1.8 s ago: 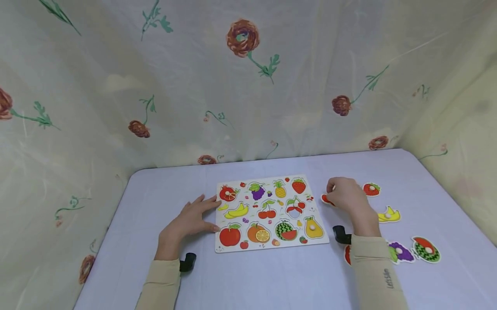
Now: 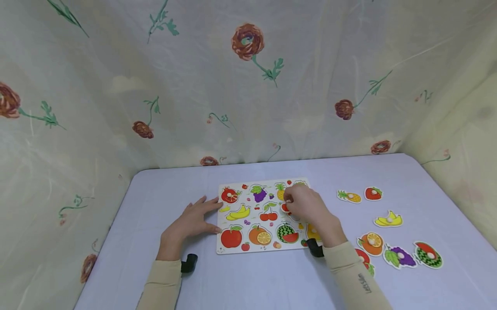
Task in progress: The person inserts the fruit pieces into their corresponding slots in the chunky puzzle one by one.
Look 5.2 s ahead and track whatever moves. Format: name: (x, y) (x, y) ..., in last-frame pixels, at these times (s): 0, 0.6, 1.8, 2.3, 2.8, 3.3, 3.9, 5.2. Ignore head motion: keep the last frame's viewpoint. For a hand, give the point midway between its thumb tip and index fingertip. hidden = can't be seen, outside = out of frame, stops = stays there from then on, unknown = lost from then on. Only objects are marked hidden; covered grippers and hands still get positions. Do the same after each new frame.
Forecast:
red cherries puzzle piece: (287, 208) (275, 212) (266, 214) stops
right hand: (292, 200) (281, 205) (271, 207) (271, 208) (272, 208) (273, 208) (294, 197) (332, 184)

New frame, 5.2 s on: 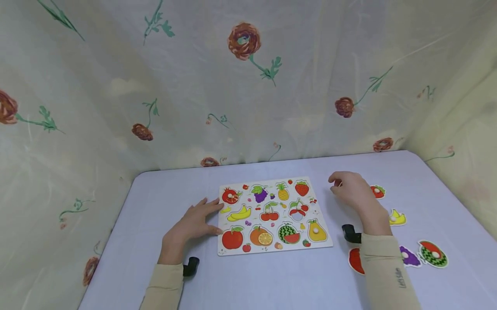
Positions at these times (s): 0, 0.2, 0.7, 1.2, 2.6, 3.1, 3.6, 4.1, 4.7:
pineapple puzzle piece: (350, 196) (350, 196) (350, 196) (347, 195) (319, 185) (308, 184) (300, 185) (289, 189) (282, 192)
right hand: (333, 183) (341, 183) (348, 190) (352, 193) (324, 185) (314, 186) (304, 187) (296, 189) (291, 191)

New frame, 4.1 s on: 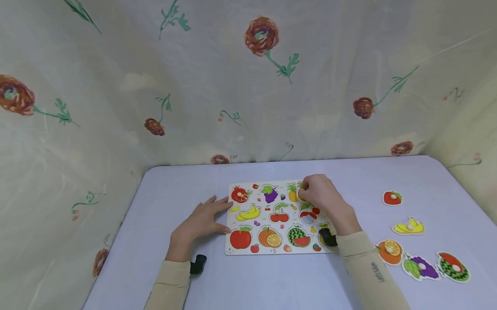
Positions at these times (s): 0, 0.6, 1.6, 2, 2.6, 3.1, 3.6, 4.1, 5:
right hand: (307, 191) (302, 192) (296, 189) (295, 189) (300, 191) (312, 190) (332, 188) (355, 184) (392, 191)

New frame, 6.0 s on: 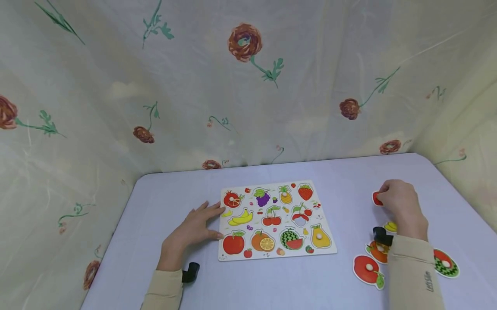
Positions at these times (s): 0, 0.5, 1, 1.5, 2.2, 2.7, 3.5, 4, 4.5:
strawberry puzzle piece: (379, 198) (375, 196) (362, 190) (347, 187) (327, 190) (318, 191) (305, 192) stops
right hand: (380, 194) (375, 192) (363, 187) (348, 184) (330, 185) (321, 186) (311, 187) (309, 187) (307, 187)

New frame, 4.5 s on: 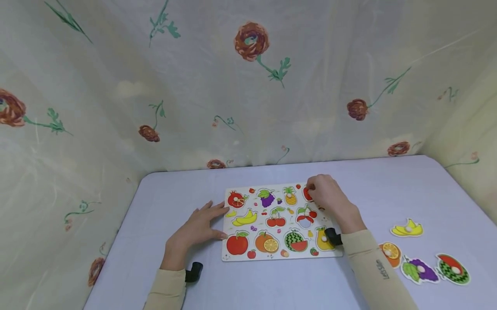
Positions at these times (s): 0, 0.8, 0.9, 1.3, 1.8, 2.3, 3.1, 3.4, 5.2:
right hand: (313, 189) (312, 188) (313, 188) (312, 189) (315, 189) (326, 189) (346, 193) (355, 195) unknown

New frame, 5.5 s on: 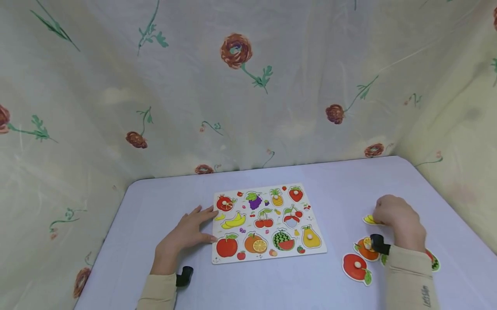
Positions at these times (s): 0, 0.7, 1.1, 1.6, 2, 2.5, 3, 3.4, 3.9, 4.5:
yellow banana puzzle piece: (372, 220) (355, 212) (348, 211) (332, 206) (318, 206) (305, 206) (290, 205) (281, 207) (269, 209) (251, 214)
right hand: (377, 211) (360, 207) (355, 206) (338, 203) (325, 202) (313, 203) (301, 202) (293, 203) (281, 205) (263, 209)

